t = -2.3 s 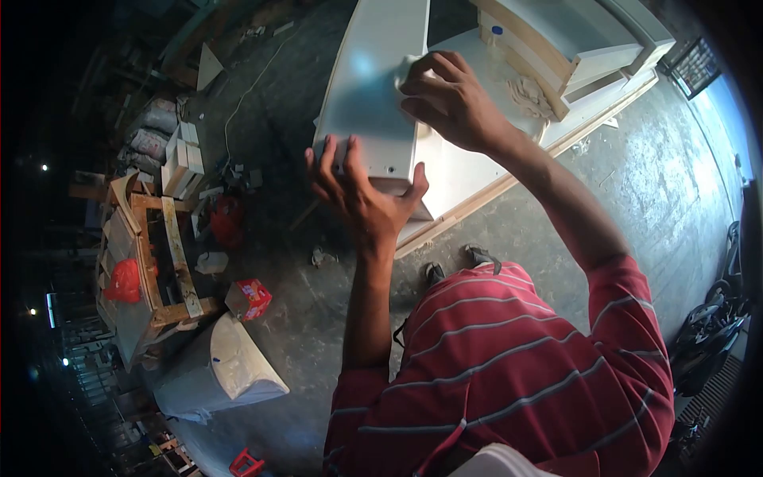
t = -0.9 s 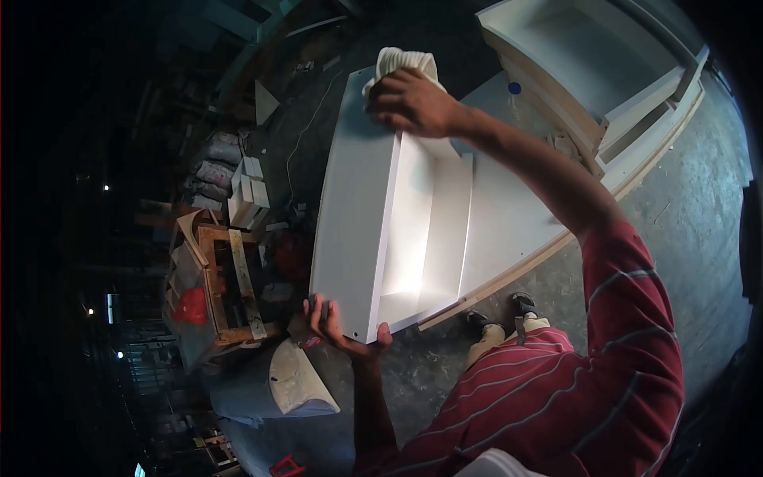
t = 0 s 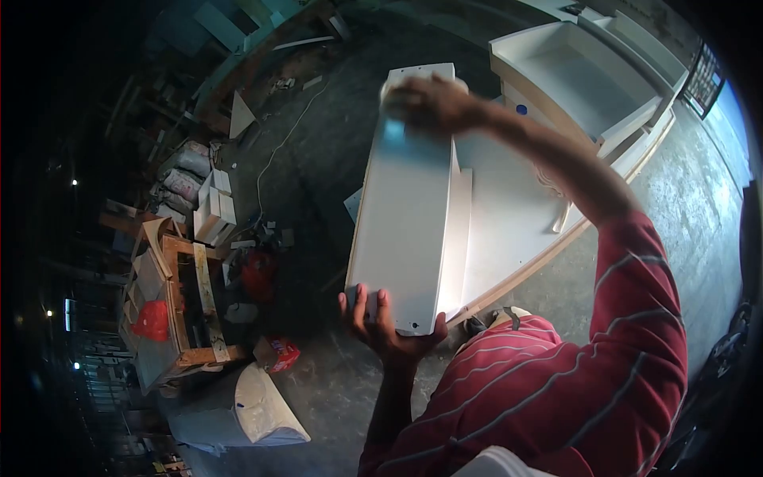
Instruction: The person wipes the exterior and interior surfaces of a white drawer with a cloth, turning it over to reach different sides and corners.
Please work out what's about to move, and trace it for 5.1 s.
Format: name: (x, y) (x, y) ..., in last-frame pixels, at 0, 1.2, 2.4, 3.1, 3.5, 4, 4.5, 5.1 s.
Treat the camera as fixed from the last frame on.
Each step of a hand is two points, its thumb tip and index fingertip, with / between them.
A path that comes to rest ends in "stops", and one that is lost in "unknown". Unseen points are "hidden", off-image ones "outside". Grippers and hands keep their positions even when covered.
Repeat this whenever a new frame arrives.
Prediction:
white wooden drawer: (411, 209) (436, 176) (429, 203) (434, 211) (434, 217) (440, 239) (409, 264) (389, 294)
white wiping cloth: (405, 93) (450, 104) (447, 268) (448, 302) (448, 312) (451, 321) (463, 293) (457, 315)
left hand: (439, 310)/(384, 290) (435, 245)/(387, 186) (427, 245)/(382, 189) (425, 247)/(380, 185) (426, 246)/(379, 185) (423, 229)/(388, 185) (436, 351)/(375, 333) (447, 330)/(433, 313)
right hand: (407, 135)/(389, 113) (427, 92)/(420, 83) (444, 259)/(445, 265) (448, 304)/(444, 308) (448, 308)/(443, 309) (452, 305)/(445, 309) (463, 272)/(454, 283) (448, 305)/(445, 306)

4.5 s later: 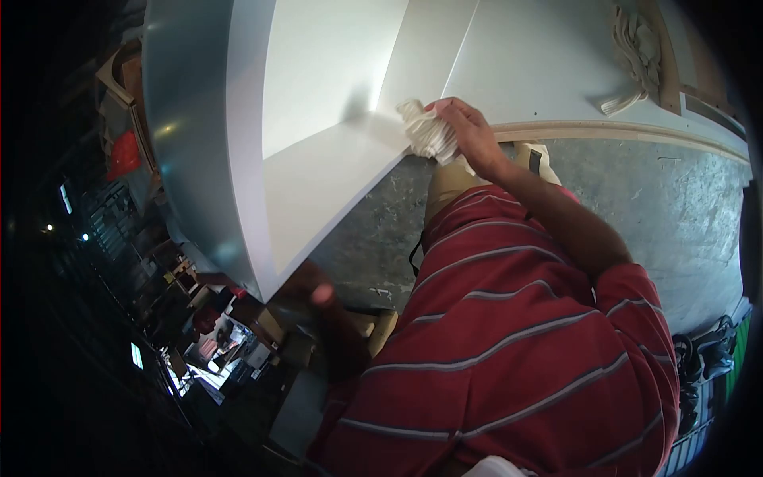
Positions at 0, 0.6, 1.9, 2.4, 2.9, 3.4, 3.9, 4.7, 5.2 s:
white wooden drawer: (304, 107) (306, 120) (314, 110) (307, 111) (306, 116) (305, 114) (305, 112) (297, 128) (295, 128)
white wiping cloth: (429, 131) (409, 162) (393, 185) (413, 165) (398, 179) (411, 165) (403, 174) (405, 168) (393, 185)
left hand: (311, 286)/(225, 254) (385, 185)/(362, 165) (373, 194)/(340, 154) (373, 202)/(338, 151) (371, 204)/(336, 149) unknown
right hand: (437, 102)/(421, 111) (398, 145)/(397, 141) (377, 166)/(378, 164) (392, 152)/(400, 153) (380, 160)/(391, 160) (391, 152)/(401, 153) (385, 154)/(394, 155) (387, 152)/(398, 155) (373, 159)/(384, 163)

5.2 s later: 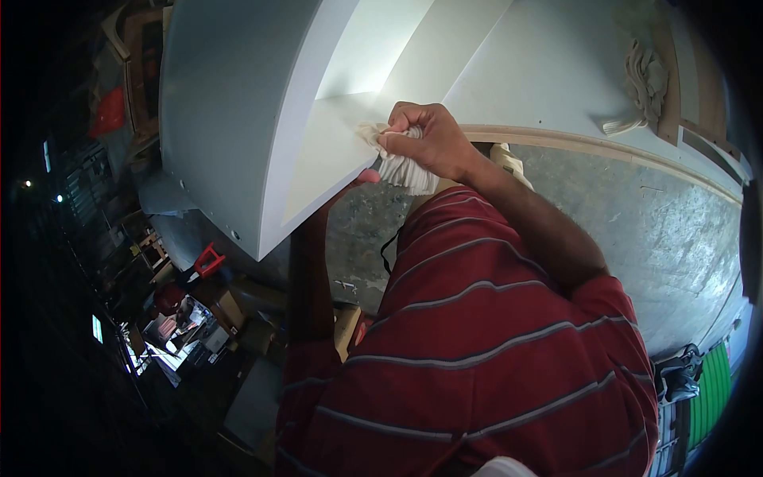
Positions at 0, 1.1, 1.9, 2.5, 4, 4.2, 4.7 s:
white wooden drawer: (310, 86) (311, 85) (320, 67) (319, 70) (316, 59) (322, 45) (338, 35)
white wiping cloth: (402, 162) (415, 150) (427, 146) (419, 147) (422, 133) (389, 138) (411, 40)
left hand: (371, 179)/(341, 112) (373, 184)/(340, 115) (380, 174)/(343, 111) (371, 178)/(342, 115) (393, 144)/(365, 115) (392, 144)/(366, 113) (390, 150)/(361, 119)
right hand: (386, 131)/(396, 138) (397, 130)/(408, 135) (404, 125)/(416, 132) (400, 127)/(409, 133) (403, 107)/(405, 108) (377, 113)/(377, 112) (407, 51)/(406, 46)

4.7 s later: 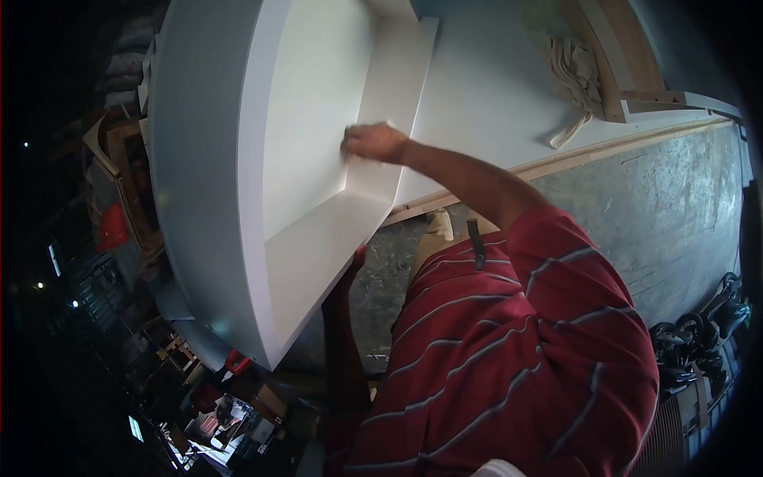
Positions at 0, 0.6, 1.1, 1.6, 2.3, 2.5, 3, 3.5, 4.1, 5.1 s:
white wooden drawer: (292, 155) (298, 154) (296, 130) (292, 116) (298, 103) (296, 101) (271, 93) (242, 201) (260, 183) (274, 266)
white wiping cloth: (355, 136) (391, 96) (406, 28) outside outside outside outside (389, 118) (383, 155) (417, 133)
left hand: (365, 244)/(334, 223) (368, 243)/(339, 221) (363, 241)/(337, 223) (359, 237)/(333, 220) (359, 235)/(331, 219) (357, 232)/(330, 218) (319, 245)/(275, 234) (119, 247)/(98, 206) (151, 96)/(124, 92) (237, 80)/(140, 105)
right hand: (355, 147)/(353, 142) (387, 105)/(376, 98) (384, 36)/(381, 24) outside outside outside outside (377, 118)/(389, 115) (372, 147)/(387, 151) (376, 146)/(373, 138)

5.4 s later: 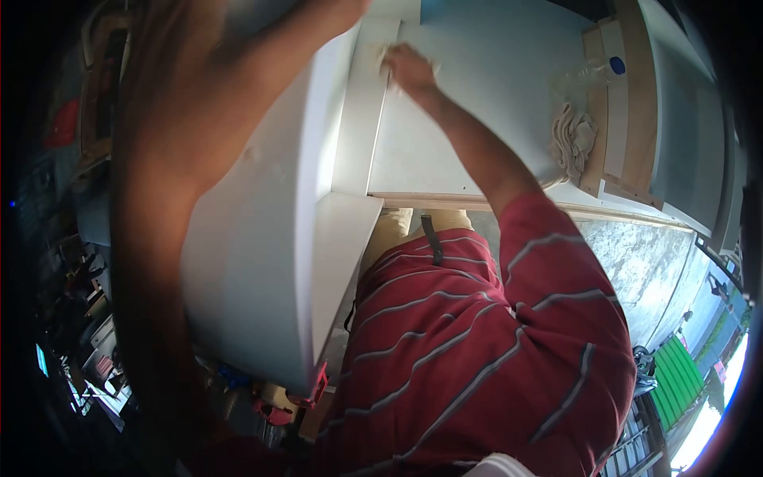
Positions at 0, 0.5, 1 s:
white wooden drawer: (304, 185) (339, 116) (334, 128)
white wiping cloth: (396, 64) (398, 85) (404, 61)
left hand: outside (347, 14)/outside (343, 14)/outside
right hand: (386, 63)/(382, 61) (389, 83)/(386, 76) (394, 63)/(389, 57)

